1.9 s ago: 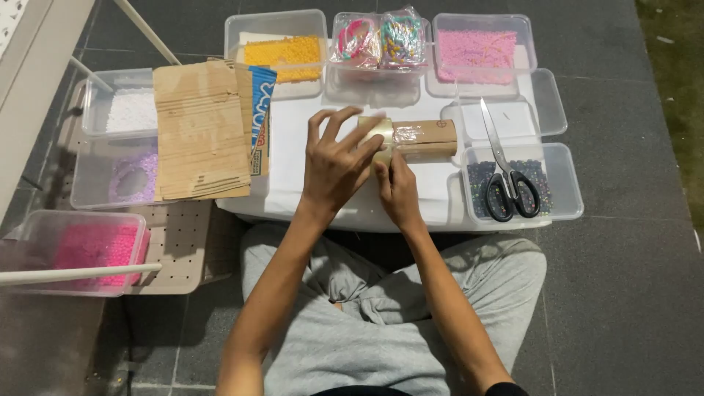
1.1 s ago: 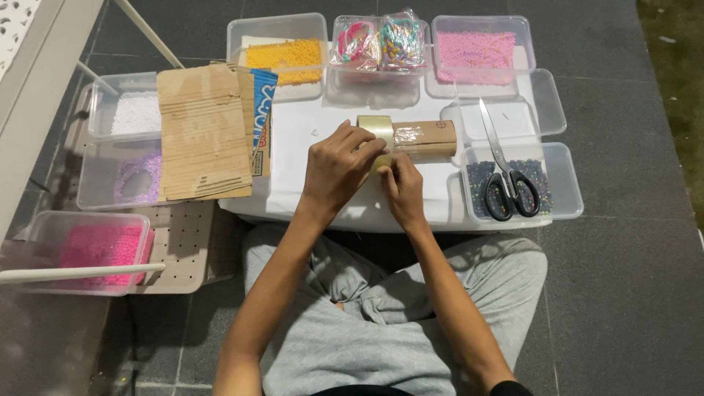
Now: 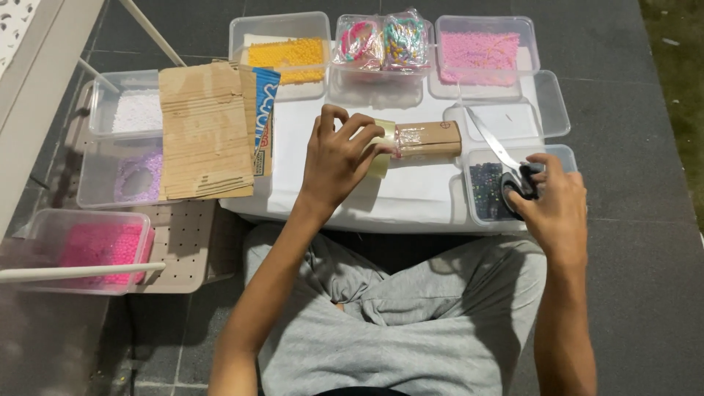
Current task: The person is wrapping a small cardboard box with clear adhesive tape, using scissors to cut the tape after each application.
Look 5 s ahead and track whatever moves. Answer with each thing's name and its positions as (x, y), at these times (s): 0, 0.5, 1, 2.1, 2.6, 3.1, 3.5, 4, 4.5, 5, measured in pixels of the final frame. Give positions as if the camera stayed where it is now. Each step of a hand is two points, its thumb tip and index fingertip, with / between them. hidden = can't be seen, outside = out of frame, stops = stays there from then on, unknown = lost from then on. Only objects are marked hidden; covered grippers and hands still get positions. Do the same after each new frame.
roll of clear tape: (376, 146) (374, 151) (375, 152) (377, 144) (317, 124) (322, 136) stops
black-handled scissors: (509, 165) (473, 174) (455, 159) (447, 155) (506, 156) (502, 169) stops
left hand: (384, 146)/(379, 135) (381, 137)/(378, 139) (384, 138)/(378, 142) (396, 156)/(341, 95) (341, 149)/(352, 108) (373, 151)/(364, 122) (390, 165)/(391, 147) (402, 172)/(403, 151) (381, 140)/(400, 153) (402, 146)/(387, 134)
right hand: (511, 201)/(529, 159) (472, 232)/(488, 173) (471, 206)/(462, 152) (454, 173)/(455, 149) (507, 182)/(517, 143) (499, 194)/(518, 168) (499, 176)/(514, 157) (395, 149)/(401, 136) (405, 154)/(402, 152) (446, 148)/(448, 144)

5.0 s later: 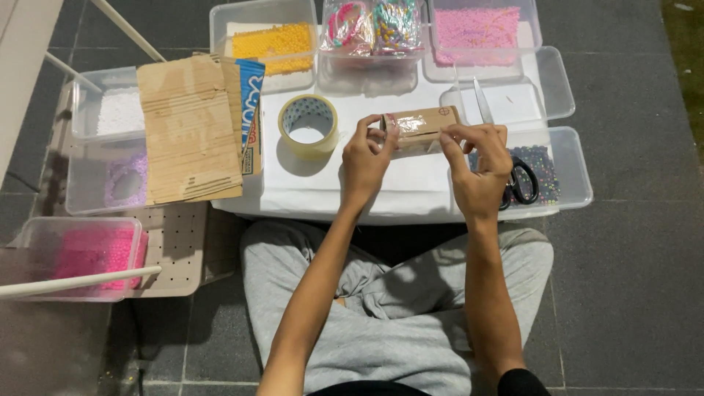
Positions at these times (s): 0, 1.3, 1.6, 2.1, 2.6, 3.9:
small cardboard box: (421, 129) (414, 133) (409, 139) (403, 148) (400, 147) (400, 143)
left hand: (396, 130)/(380, 117) (377, 137)/(368, 108) (375, 149)/(364, 104) (375, 153)/(385, 125) (370, 142)/(377, 110) (393, 157)/(388, 140)
right hand: (440, 132)/(443, 128) (416, 133)/(416, 131) (417, 140)/(419, 141) (412, 137)/(413, 132) (395, 137)/(395, 132) (387, 139)/(398, 122)

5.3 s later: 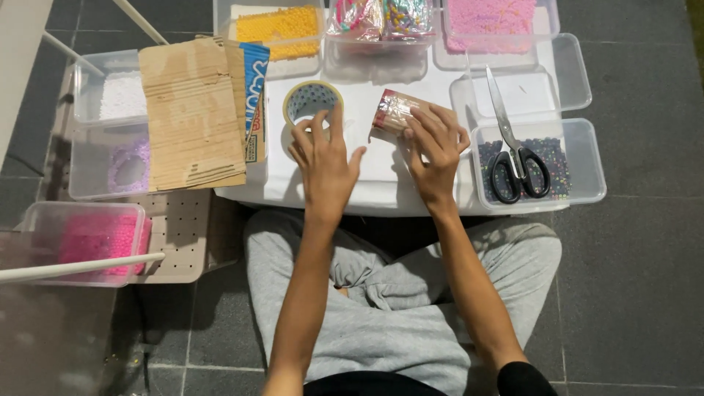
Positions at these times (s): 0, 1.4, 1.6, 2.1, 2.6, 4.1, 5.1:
roll of clear tape: (312, 110) (371, 122) stops
small cardboard box: (414, 119) (428, 122) stops
left hand: (360, 150)/(339, 106) (379, 124)/(370, 115) (367, 122)/(373, 107) (388, 137)/(380, 119) (379, 126)/(380, 138) (384, 118)/(377, 114) (380, 110)/(379, 110)
right hand: (405, 128)/(402, 118) (382, 158)/(380, 149) (376, 153)/(379, 143) (377, 146)/(384, 126) (379, 150)/(383, 128) (369, 149)/(378, 146) (373, 145)/(377, 137)

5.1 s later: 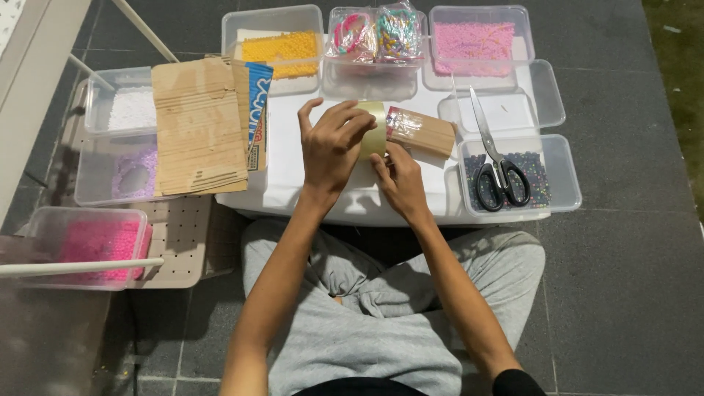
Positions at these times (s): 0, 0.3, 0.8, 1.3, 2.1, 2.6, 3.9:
roll of clear tape: (368, 130) (367, 129) (368, 131) (369, 133) (369, 139) (367, 146) (318, 122)
black-handled scissors: (495, 157) (495, 157) (495, 161) (486, 153) (441, 137) (441, 138) (502, 160)
left hand: (376, 123)/(375, 123) (377, 125)/(374, 120) (381, 123)/(377, 121) (378, 122)/(376, 119) (382, 121)/(377, 120) (383, 120)/(377, 122) (343, 142)/(380, 110)
right hand: (370, 155)/(374, 148) (423, 166)/(425, 160) (491, 192)/(513, 167) (463, 216)/(490, 148) (445, 182)/(447, 130) (456, 155)/(449, 132) (483, 186)/(508, 163)

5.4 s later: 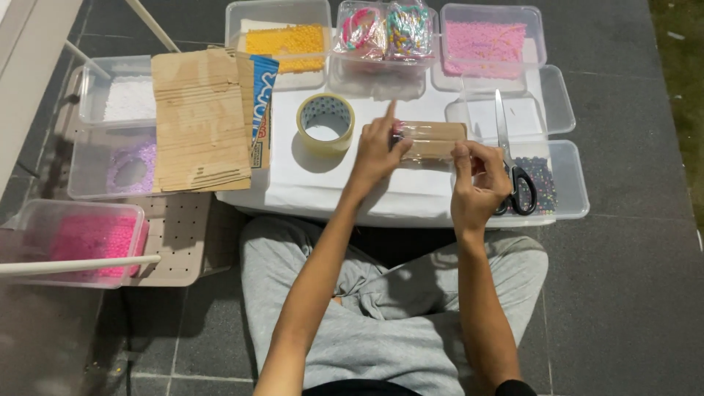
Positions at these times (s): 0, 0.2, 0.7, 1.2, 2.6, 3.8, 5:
roll of clear tape: (326, 122) (326, 122) (326, 122) (326, 122) (326, 122) (326, 122) (374, 130)
small cardboard box: (429, 141) (421, 136) (414, 138) (413, 140) (414, 134) (413, 135) (425, 131)
left hand: (413, 142)/(394, 99) (404, 144)/(390, 100) (388, 146)/(400, 127) (383, 136)/(392, 117) (406, 148)/(404, 127) (383, 142)/(401, 119) (375, 142)/(348, 101)
right hand: (459, 143)/(458, 145) (457, 139)/(455, 142) (429, 139)/(431, 137) (411, 139)/(413, 137) (407, 144)/(413, 143) (402, 151)/(401, 127) (371, 160)/(373, 145)

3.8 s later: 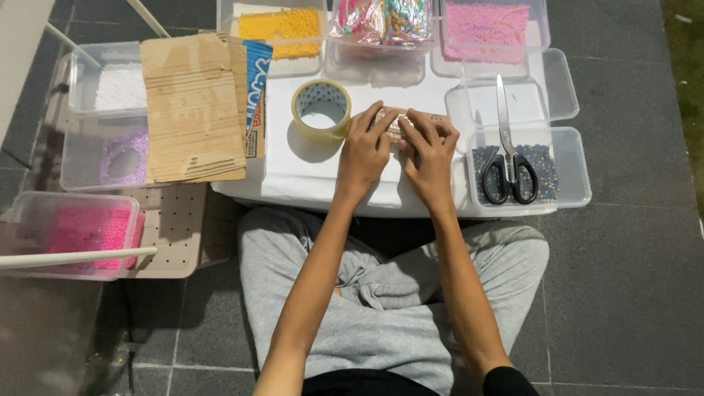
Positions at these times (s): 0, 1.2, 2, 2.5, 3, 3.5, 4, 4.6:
roll of clear tape: (321, 110) (371, 122) stops
left hand: (381, 134)/(399, 110) (373, 134)/(344, 92) (372, 121)/(376, 121) (376, 122)/(375, 126) (380, 144)/(383, 126) (364, 147)/(378, 126) (378, 124)/(370, 130) (376, 127)/(376, 127)
right hand: (401, 143)/(399, 118) (368, 152)/(371, 136) (371, 153)/(373, 147) (373, 150)/(371, 145) (369, 150)/(369, 142) stops

